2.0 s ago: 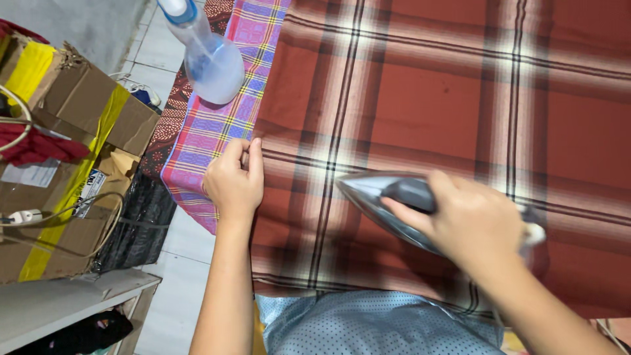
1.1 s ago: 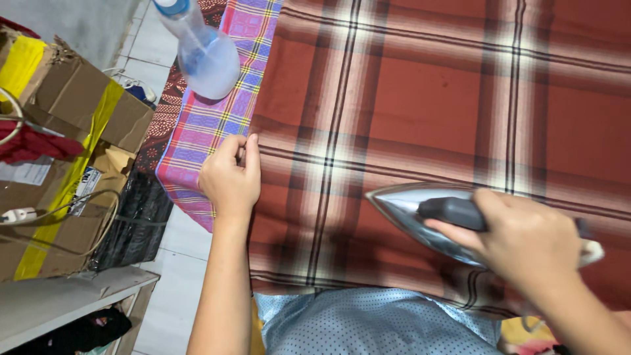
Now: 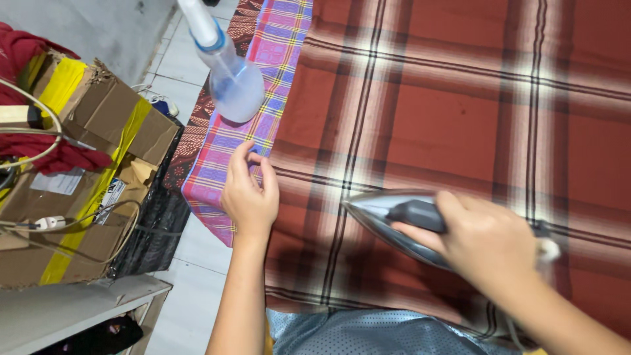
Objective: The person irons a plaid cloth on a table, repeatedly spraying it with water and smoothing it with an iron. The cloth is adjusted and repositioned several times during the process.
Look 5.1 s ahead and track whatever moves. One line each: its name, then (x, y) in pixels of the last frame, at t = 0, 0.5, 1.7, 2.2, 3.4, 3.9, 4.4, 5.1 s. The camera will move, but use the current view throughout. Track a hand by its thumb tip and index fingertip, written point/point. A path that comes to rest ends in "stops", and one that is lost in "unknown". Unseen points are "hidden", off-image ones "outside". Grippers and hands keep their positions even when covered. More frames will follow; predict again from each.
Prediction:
silver clothes iron with grey handle: (436, 227) (358, 191) (531, 195) (538, 205) (530, 165) (528, 165) (559, 133) (553, 204)
left hand: (264, 161)/(248, 141) (270, 158)/(263, 142) (402, 139)/(399, 136) (392, 125)/(391, 126) (318, 122)/(322, 120) (110, 164)/(112, 170) (139, 169)/(129, 163) (447, 184)/(436, 142)
right hand: (397, 230)/(445, 212) (316, 191)/(353, 173) (516, 169)/(576, 182) (533, 182)/(590, 201) (516, 137)/(567, 147) (509, 135)/(551, 141) (550, 96)/(603, 106) (534, 175)/(586, 190)

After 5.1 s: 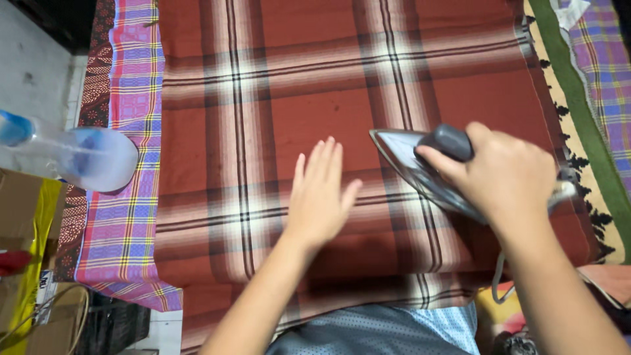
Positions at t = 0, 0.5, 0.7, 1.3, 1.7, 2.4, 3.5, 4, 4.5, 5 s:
silver clothes iron with grey handle: (449, 172) (418, 82) (418, 90) (385, 139) (361, 92) (445, 111) (474, 68) (471, 76) (468, 108) (461, 96)
left hand: (357, 180)/(334, 143) (362, 187)/(338, 146) (363, 187)/(336, 146) (349, 180)/(334, 146) (347, 180)/(342, 158) (349, 179)/(347, 165) (375, 86)/(373, 81) (364, 72)/(364, 76) (361, 80)/(358, 80) (359, 71)/(355, 81)
right hand: (423, 150)/(472, 149) (393, 48)/(441, 43) (391, 60)/(437, 52) (354, 120)/(395, 105) (331, 69)/(372, 58) (424, 87)/(469, 79) (455, 28)/(509, 30) (451, 40)/(502, 47) (448, 77)/(499, 82) (441, 61)/(489, 62)

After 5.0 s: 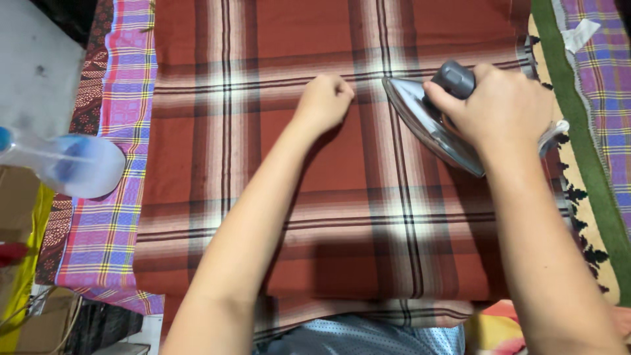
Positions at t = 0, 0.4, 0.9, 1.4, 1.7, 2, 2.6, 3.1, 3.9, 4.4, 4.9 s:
silver clothes iron with grey handle: (447, 120) (446, 139) (444, 142) (440, 138) (442, 140) (438, 153) (317, 159) (346, 178) (355, 130) (359, 155) (339, 112)
left hand: (348, 88)/(345, 97) (345, 119)/(345, 119) (344, 111)/(346, 117) (128, 197)/(131, 202) outside outside/(12, 270) (231, 184)/(216, 170) (244, 187)/(232, 169) (247, 189)/(233, 170) (255, 135)/(248, 123) (251, 131)/(248, 130)
right hand: (427, 84)/(476, 88) (426, 107)/(475, 112) (426, 109)/(475, 113) (420, 110)/(467, 106) (422, 107)/(465, 100) (418, 127)/(465, 127) (282, 149)/(329, 128) (315, 173)/(361, 152) (323, 109)/(363, 91) (329, 136)/(372, 118) (308, 87)/(353, 79)

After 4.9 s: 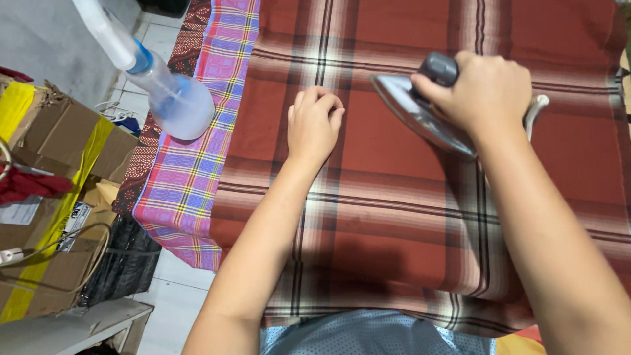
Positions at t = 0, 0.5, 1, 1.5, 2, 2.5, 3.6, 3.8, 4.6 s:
silver clothes iron with grey handle: (437, 108) (425, 146) (395, 99) (389, 133) (379, 115) (367, 133) (358, 142) (366, 182) (386, 190)
left hand: (342, 112)/(338, 111) (295, 86)/(291, 84) (271, 85)/(244, 69) (256, 79)/(249, 81) stops
right hand: (415, 79)/(460, 79) (401, 126)/(446, 121) (367, 74)/(410, 69) (361, 114)/(404, 105) (347, 93)/(390, 88) (338, 113)/(377, 99) (322, 126)/(368, 120) (331, 176)/(377, 164) (353, 184)/(403, 178)

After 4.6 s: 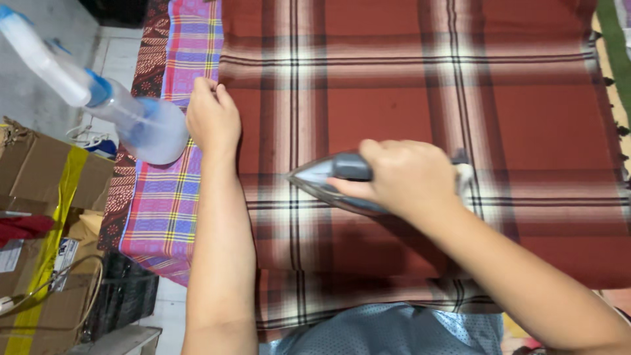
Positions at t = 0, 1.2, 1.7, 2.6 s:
silver clothes iron with grey handle: (367, 184) (350, 154) (474, 128) (438, 101)
right hand: (332, 183)/(382, 170) (311, 149)/(353, 128) (453, 111)/(493, 90) (415, 88)/(461, 68)

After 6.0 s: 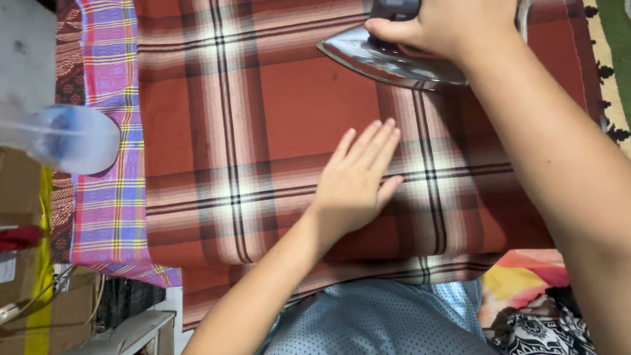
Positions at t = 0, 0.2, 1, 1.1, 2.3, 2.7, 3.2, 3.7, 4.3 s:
silver clothes iron with grey handle: hidden hidden (371, 75) (374, 103) (394, 53) (392, 61) (391, 70) (390, 79) (401, 46)
left hand: (399, 181)/(392, 130) (383, 200)/(389, 159) (263, 159)/(263, 151) (261, 150)/(257, 140) (269, 131)/(266, 132) (320, 148)/(321, 148) (370, 153)/(369, 154) (333, 156)/(334, 156) (21, 292)/(35, 293)

